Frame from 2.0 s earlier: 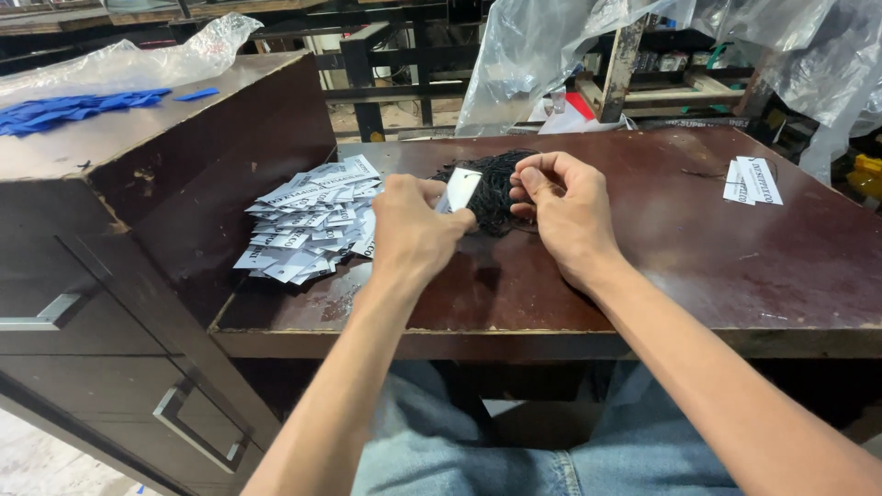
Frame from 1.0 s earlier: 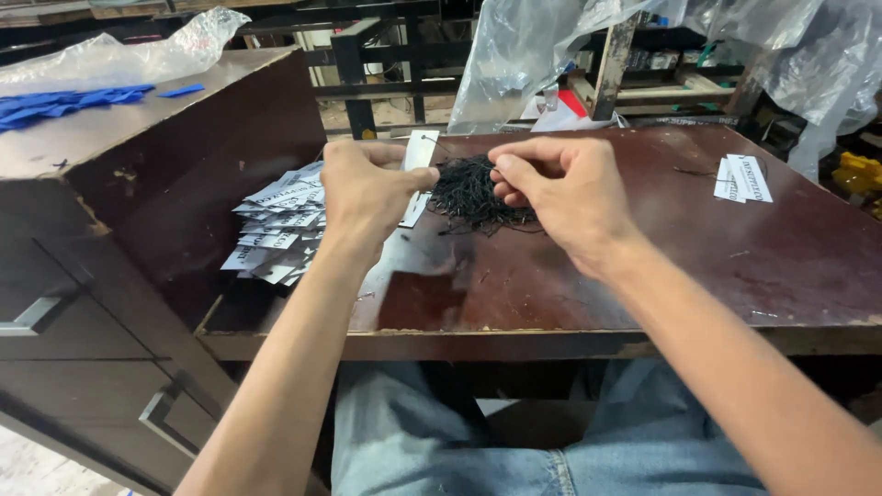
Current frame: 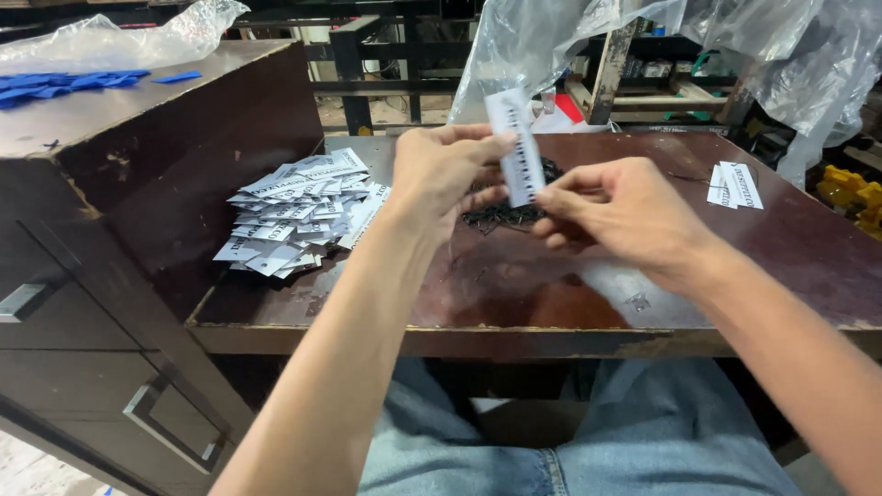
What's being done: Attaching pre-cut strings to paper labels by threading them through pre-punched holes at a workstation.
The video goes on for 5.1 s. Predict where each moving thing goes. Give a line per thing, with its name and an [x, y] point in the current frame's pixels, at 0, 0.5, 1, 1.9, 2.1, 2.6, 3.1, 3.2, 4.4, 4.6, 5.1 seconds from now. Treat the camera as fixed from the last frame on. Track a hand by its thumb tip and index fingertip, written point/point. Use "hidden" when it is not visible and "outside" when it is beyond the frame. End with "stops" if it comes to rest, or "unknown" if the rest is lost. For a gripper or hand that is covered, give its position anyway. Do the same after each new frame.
white printed paper label: [515, 147] [721, 164] [722, 184] stops
white printed paper label: hidden hidden hidden [340, 136] [349, 136] [394, 169] [408, 126] [422, 141] [448, 157] [451, 180] [468, 200]
thin black string: [511, 110] [720, 143] hidden hidden hidden hidden hidden hidden hidden hidden hidden
thin black string: hidden hidden hidden hidden hidden [437, 228] [456, 213] [480, 202] [490, 201] [489, 201] [493, 195]
left hand: [512, 140]/[495, 140] [471, 197]/[472, 192] [329, 166]/[342, 166] [285, 135]/[300, 148] [297, 159]/[327, 145] [393, 167]/[400, 173] [399, 150]/[406, 150] [421, 152]/[434, 149] [440, 139]/[443, 149] [444, 167]/[448, 149] [464, 182]/[475, 179]
right hand: [537, 199]/[529, 207] [730, 182]/[740, 195] [608, 202]/[616, 209] [553, 216]/[550, 218] [546, 221]/[541, 219] [436, 231]/[435, 231] [457, 195]/[459, 198] [481, 183]/[477, 192] [500, 182]/[494, 196] stops

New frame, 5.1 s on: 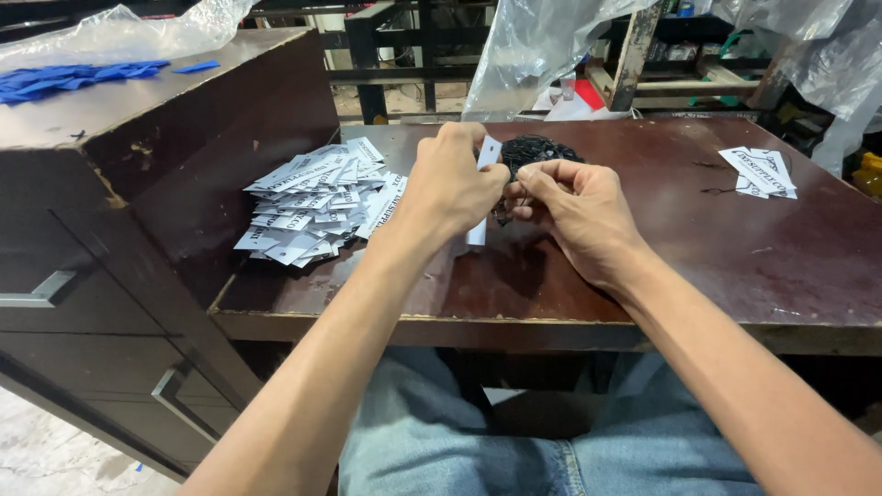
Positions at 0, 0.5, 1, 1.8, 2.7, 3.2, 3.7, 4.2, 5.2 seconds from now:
white printed paper label: [484, 190] [496, 172] [496, 175] [505, 173] [497, 210] [504, 209] [504, 195] [508, 193] [506, 180]
thin black string: [510, 185] [516, 180] [517, 187] hidden hidden hidden [514, 189] [520, 192] [521, 167]
left hand: [480, 171]/[491, 168] [504, 188]/[510, 188] [501, 188]/[506, 181] [508, 178]/[521, 173] [503, 166]/[522, 185] [523, 177]/[531, 163] [521, 203]/[529, 177] [510, 204]/[525, 189] [518, 203]/[501, 177]
right hand: [518, 170]/[513, 180] [514, 173]/[511, 180] [515, 179]/[509, 181] [516, 175]/[510, 179] [527, 172]/[521, 176] [534, 164]/[539, 159] [518, 175]/[528, 168] [513, 190]/[529, 171] [517, 157]/[516, 156]

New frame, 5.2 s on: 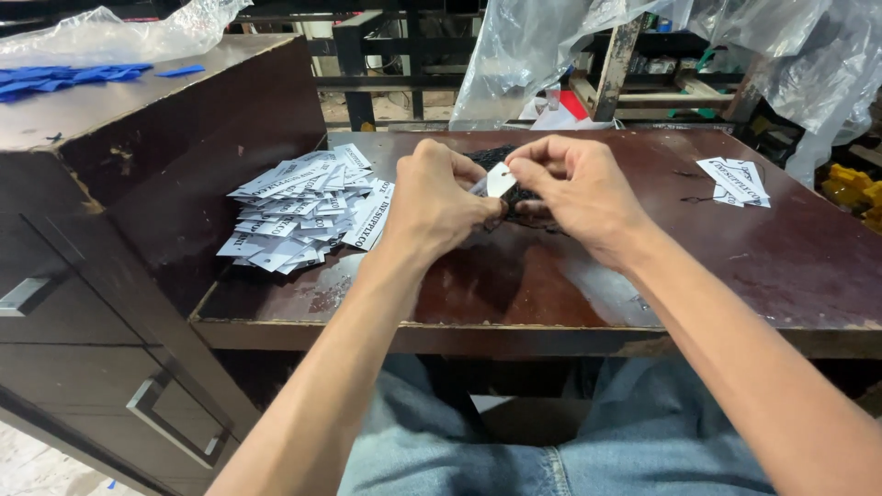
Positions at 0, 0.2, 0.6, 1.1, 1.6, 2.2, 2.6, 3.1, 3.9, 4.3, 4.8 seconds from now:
white printed paper label: [492, 185] [476, 156] [458, 138] [464, 114] [434, 141] [528, 156] [541, 138] [608, 140] [753, 178] stops
thin black string: [507, 172] [506, 142] [500, 141] [502, 135] [461, 116] [559, 136] [547, 103] [603, 104] hidden hidden hidden
left hand: [504, 207]/[488, 182] [487, 175]/[472, 154] [463, 159]/[455, 139] [480, 133]/[458, 129] [463, 137]/[429, 129] [525, 126]/[520, 134] [534, 108]/[527, 118] [536, 128]/[531, 140] [429, 213]/[436, 227] [431, 215]/[438, 231] [441, 197]/[426, 189]
right hand: [503, 162]/[502, 162] [525, 135]/[518, 136] [532, 139]/[530, 141] [533, 158]/[529, 157] [559, 219]/[547, 222] [548, 194]/[540, 209] [577, 182]/[558, 195] [636, 180]/[620, 185] [768, 185]/[779, 201] [672, 192]/[672, 203] [621, 206]/[625, 227]

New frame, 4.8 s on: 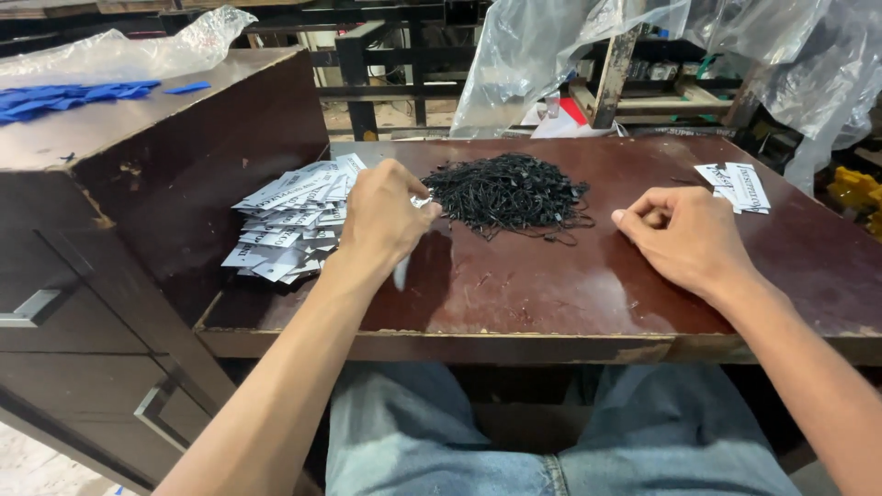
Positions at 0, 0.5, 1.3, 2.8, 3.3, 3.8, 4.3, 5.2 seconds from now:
white printed paper label: [419, 201] [419, 201] [420, 188] hidden [351, 163] [417, 165] [434, 185] [467, 204]
thin black string: hidden hidden hidden hidden [450, 214] [508, 167] [588, 147] [626, 181]
left hand: [441, 206]/[426, 198] [431, 209]/[417, 211] [403, 208]/[391, 233] [378, 212]/[360, 182] [378, 205]/[363, 172] [412, 170]/[417, 172] [438, 195]/[433, 191] [469, 209]/[461, 174]
right hand: [618, 214]/[622, 234] [620, 212]/[624, 235] [624, 213]/[627, 237] [499, 242]/[492, 235] [448, 222]/[451, 217] [522, 129]/[512, 136] [590, 141]/[591, 169] [616, 168]/[628, 170]

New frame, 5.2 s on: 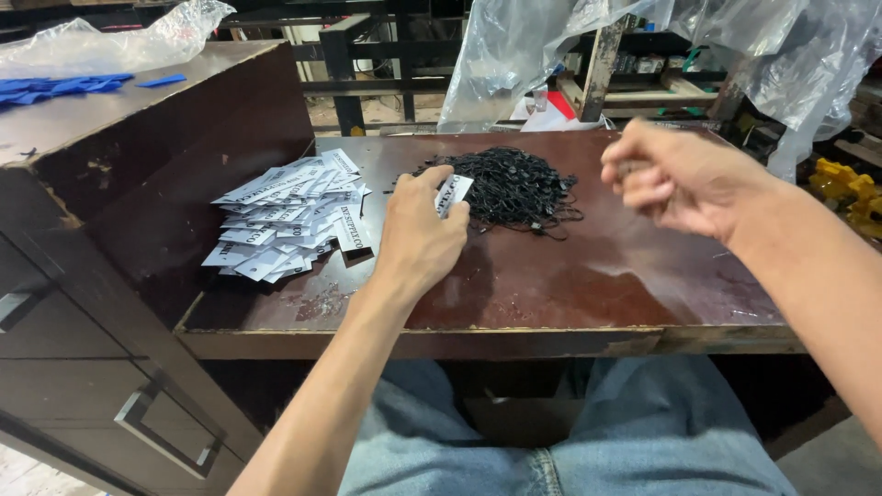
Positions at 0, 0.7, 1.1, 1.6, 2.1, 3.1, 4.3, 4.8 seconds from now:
white printed paper label: [451, 196] [473, 191] [468, 172] [510, 193] [495, 198] [509, 192] [459, 176] [464, 184]
thin black string: [615, 172] [628, 252] [508, 211] [520, 198] [519, 183] [527, 187] [507, 201] [513, 199]
left hand: [457, 203]/[449, 167] [479, 197]/[466, 163] [477, 185]/[464, 167] [519, 212]/[504, 191] [502, 219]/[485, 196] [517, 216]/[500, 186] [488, 197]/[449, 183] [496, 194]/[446, 190]
right hand: [605, 160]/[617, 161] [547, 188]/[549, 192] [504, 207]/[513, 189] [507, 200]/[520, 186] [523, 186]/[535, 171] [526, 185]/[534, 173] [504, 202]/[514, 180] [512, 200]/[521, 179]

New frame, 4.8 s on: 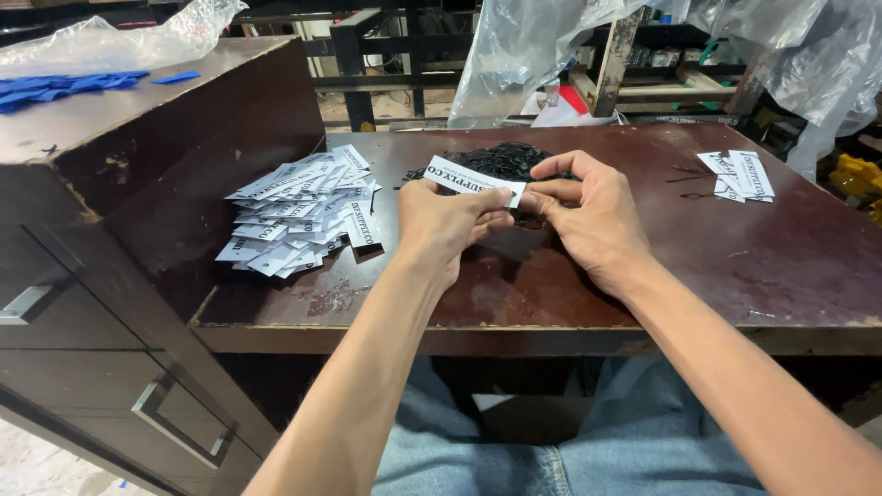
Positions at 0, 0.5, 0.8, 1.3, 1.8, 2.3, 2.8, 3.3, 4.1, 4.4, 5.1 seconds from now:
white printed paper label: [474, 182] [475, 179] [477, 186] [479, 198] [487, 209] [456, 188] [407, 161] [389, 139] [624, 113] [736, 153] [732, 164]
thin black string: [524, 197] [512, 199] [511, 202] [523, 198] [530, 196] [511, 175] [480, 158] [401, 103] hidden hidden hidden
left hand: [507, 192]/[456, 188] [509, 193]/[462, 188] [490, 191]/[475, 193] [469, 198]/[461, 186] [479, 211]/[471, 195] [449, 195]/[441, 182] [401, 169]/[392, 158] [389, 157]/[384, 154] [503, 156]/[501, 161] [411, 192]/[419, 193] [279, 184]/[291, 174]
right hand: [522, 198]/[532, 176] [506, 202]/[513, 185] [513, 205]/[516, 189] [515, 189]/[518, 184] [522, 182]/[526, 174] [524, 173]/[527, 162] [521, 179]/[525, 167] [518, 206]/[513, 187] [634, 174]/[628, 162] [743, 182]/[755, 191] [704, 172]/[717, 184]

